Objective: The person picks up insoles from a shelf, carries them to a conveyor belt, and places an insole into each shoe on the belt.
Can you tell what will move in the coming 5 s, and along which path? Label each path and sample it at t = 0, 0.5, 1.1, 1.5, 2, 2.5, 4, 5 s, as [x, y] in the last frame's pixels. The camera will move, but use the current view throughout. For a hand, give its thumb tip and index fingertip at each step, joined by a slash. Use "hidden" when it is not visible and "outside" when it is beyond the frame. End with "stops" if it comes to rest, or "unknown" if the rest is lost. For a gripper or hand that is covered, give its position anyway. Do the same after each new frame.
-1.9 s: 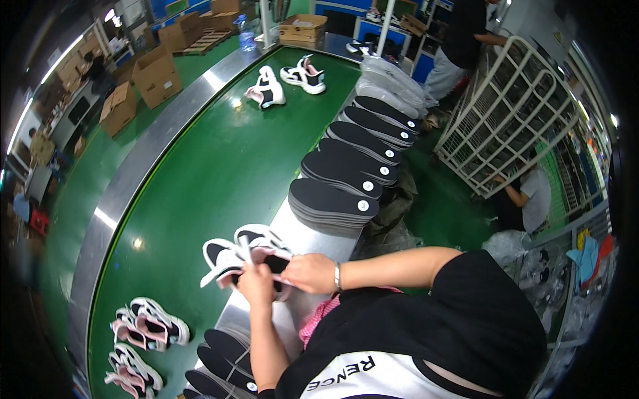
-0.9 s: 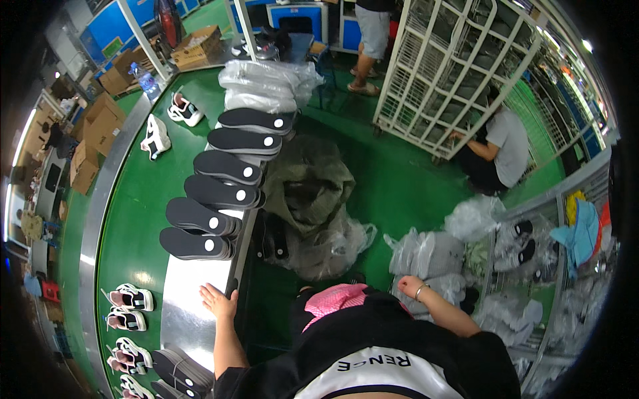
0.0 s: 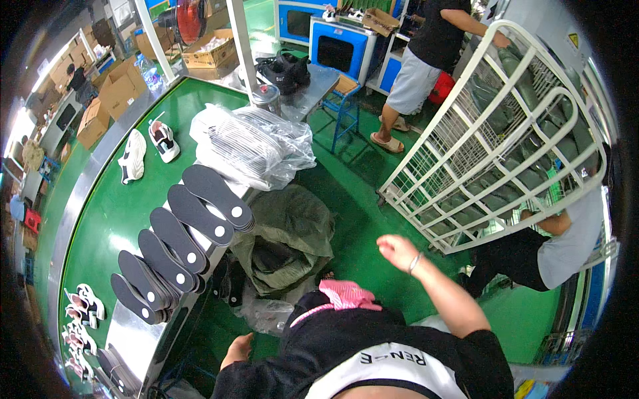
black and grey sneaker: [277, 75] [277, 75] [270, 73] [268, 80] [268, 84] [260, 84] outside [85, 284]
black and grey sneaker: [294, 69] [294, 69] [283, 68] [282, 72] [282, 74] [269, 67] [224, 396] [81, 265]
left hand: [248, 331]/[245, 337] [263, 250]/[262, 250] [274, 77]/[266, 74] [269, 73]/[261, 74] [262, 68]/[260, 76] [288, 66]/[282, 68] outside [117, 370]/[117, 367]
right hand: [381, 250]/[379, 244] [347, 104]/[346, 103] [294, 65]/[288, 61] [280, 67]/[276, 66] [274, 67]/[275, 69] [288, 76]/[292, 73] [255, 392]/[256, 380] [90, 291]/[95, 284]

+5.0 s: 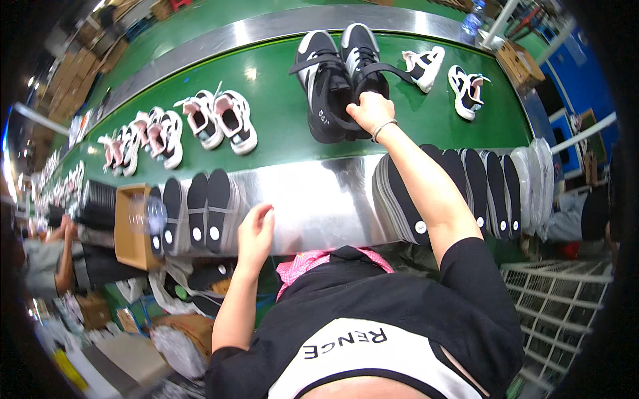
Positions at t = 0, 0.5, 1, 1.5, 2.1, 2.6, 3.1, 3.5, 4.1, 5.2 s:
black and grey sneaker: [323, 87] [329, 117] [326, 122] [325, 125] [319, 119] [319, 119] [319, 119] [319, 119] [318, 119] [304, 133]
black and grey sneaker: [365, 75] [356, 102] [351, 102] stops
black insole: hidden hidden hidden hidden hidden [503, 191] [496, 171] [468, 154] [364, 108] [333, 134]
left hand: [272, 213]/[271, 207] [343, 123]/[339, 101] [327, 92]/[328, 96] [321, 96]/[322, 100] [338, 116]/[338, 107] [280, 158]/[286, 156] [266, 177]/[269, 172] [175, 179]/[173, 179] [324, 123]/[317, 106] [301, 101]/[298, 102]
right hand: [351, 108]/[362, 109] [357, 128]/[365, 128] [339, 108]/[336, 99] [329, 104]/[325, 98] [348, 125]/[350, 128] [469, 197]/[477, 193] [493, 189]/[502, 182] [517, 208]/[524, 198] [405, 136]/[407, 131] [330, 130]/[331, 131]

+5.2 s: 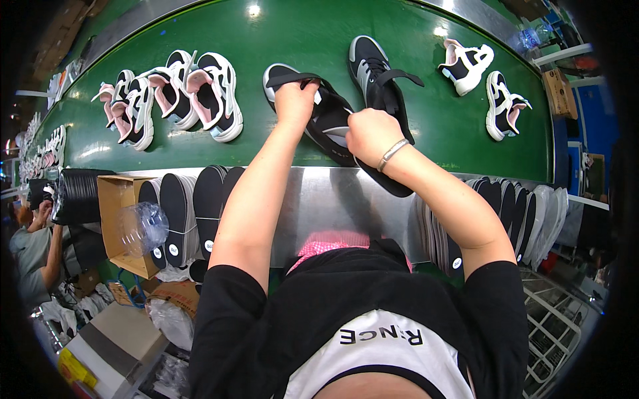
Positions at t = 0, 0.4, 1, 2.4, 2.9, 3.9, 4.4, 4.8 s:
black and grey sneaker: [312, 113] [311, 110] [312, 112] [288, 96] stops
black and grey sneaker: [380, 90] [380, 90] [380, 90] [380, 90] [381, 98] [412, 117] [403, 116] [404, 116]
black insole: [365, 160] [333, 127] [331, 119] hidden hidden [305, 105] stops
black insole: [527, 228] [527, 228] [527, 228] [527, 228] [530, 220] [513, 185] [450, 147] [424, 124]
left hand: [318, 81]/[313, 79] [321, 82]/[316, 80] [319, 84]/[312, 85] [327, 75]/[324, 51] [366, 81]/[363, 67] [407, 89]/[403, 88] stops
right hand: [353, 134]/[354, 132] [341, 147]/[352, 129] [343, 142]/[340, 140] [463, 154]/[464, 140] [522, 240]/[530, 237] [502, 183]/[502, 191] [456, 172]/[458, 151] [424, 136]/[422, 136]

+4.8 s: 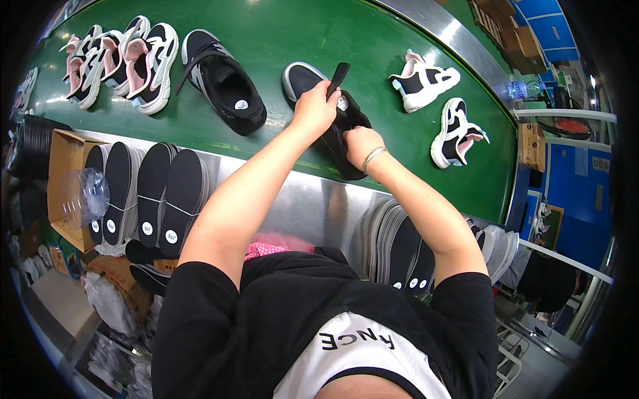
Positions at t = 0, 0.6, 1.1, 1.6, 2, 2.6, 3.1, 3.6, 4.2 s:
black and grey sneaker: [329, 118] [327, 118] [332, 117] [337, 120] [241, 77] [241, 77] [241, 77] [239, 78] [207, 49]
white, black and pink sneaker: [424, 81] [424, 81] [424, 81] [424, 81] [424, 81] [383, 52] [391, 79] [388, 84] [247, 162]
white, black and pink sneaker: [456, 133] [456, 133] [456, 133] [456, 133] [456, 133] [456, 133] [421, 108] [417, 113] [299, 172]
black insole: [348, 130] [343, 127] [352, 134] [252, 95] [252, 95] [252, 95] [252, 95] [252, 95] hidden
left hand: [339, 91]/[334, 89] [336, 92]/[333, 91] [339, 91]/[334, 89] [348, 102]/[346, 94] [377, 69]/[365, 44] [45, 192]/[34, 189] [192, 131]/[177, 95] [252, 136]/[242, 108] [243, 205]/[224, 159]
right hand: [352, 144]/[351, 144] [353, 152]/[351, 150] [354, 175]/[362, 166] [354, 115]/[351, 123] [397, 120]/[390, 126] [350, 71]/[350, 59] [385, 106]/[397, 99] [377, 113]/[389, 111] [254, 222]/[268, 210]

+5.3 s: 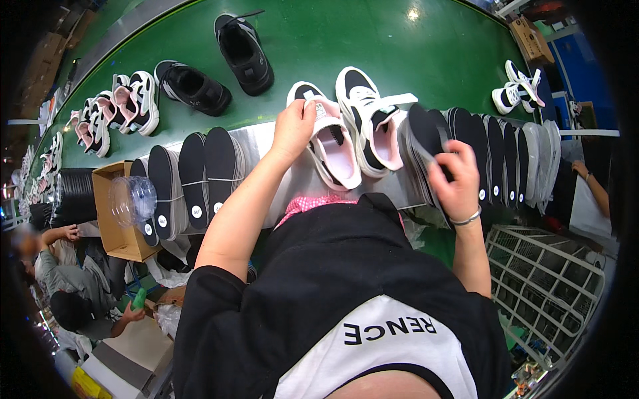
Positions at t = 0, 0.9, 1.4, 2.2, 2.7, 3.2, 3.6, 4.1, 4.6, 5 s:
white, black and pink sneaker: [370, 120] [370, 120] [370, 120] [370, 120] [370, 120] [370, 120] [370, 120] [370, 120] [378, 128] [371, 134]
black insole: [431, 155] [339, 150] [335, 155] [334, 152] [337, 155] [327, 147] stops
black insole: [467, 145] [467, 145] [467, 145] [467, 145] [467, 145] [467, 145] [467, 145] [467, 145] [476, 155] [397, 160]
left hand: [314, 103]/[312, 111] [321, 126]/[313, 118] [329, 144]/[318, 124] [324, 144]/[318, 129] [328, 141]/[317, 127] [322, 123]/[324, 122] [317, 115]/[325, 123] [305, 118]/[292, 93] [382, 113]/[371, 102] [386, 119]/[374, 115]
right hand: [429, 168]/[438, 164] [343, 172]/[345, 159] [340, 167]/[341, 161] [335, 159]/[327, 143] [366, 187]/[360, 178] [344, 133]/[343, 126] [336, 127]/[338, 117] [440, 140]/[443, 133] [472, 157]/[473, 162] [389, 160]/[394, 161]

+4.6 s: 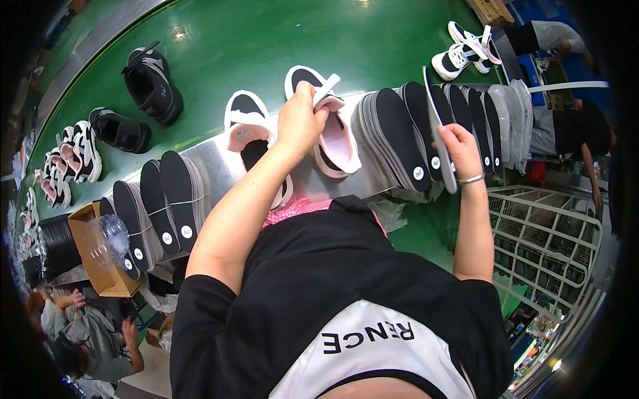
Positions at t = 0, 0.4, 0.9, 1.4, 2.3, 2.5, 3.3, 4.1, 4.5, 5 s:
black insole: [439, 130] [351, 151] [339, 136] [336, 131] [338, 139] [340, 146] [333, 134] [330, 138] [331, 138] hidden
left hand: [325, 104]/[311, 94] [330, 110]/[317, 107] [323, 107]/[313, 105] [320, 106]/[311, 104] [316, 113]/[307, 110] [310, 124]/[300, 117] [319, 119]/[313, 114] [312, 116]/[306, 111] [312, 118]/[306, 113] [320, 121]/[313, 116]
right hand: [435, 132]/[438, 137] [343, 153]/[349, 151] [353, 157]/[356, 154] [339, 156]/[337, 146] [351, 152]/[341, 137] [371, 136]/[360, 126] [333, 163]/[328, 142] [323, 160]/[328, 158] [325, 151]/[331, 148] [325, 158]/[332, 151]

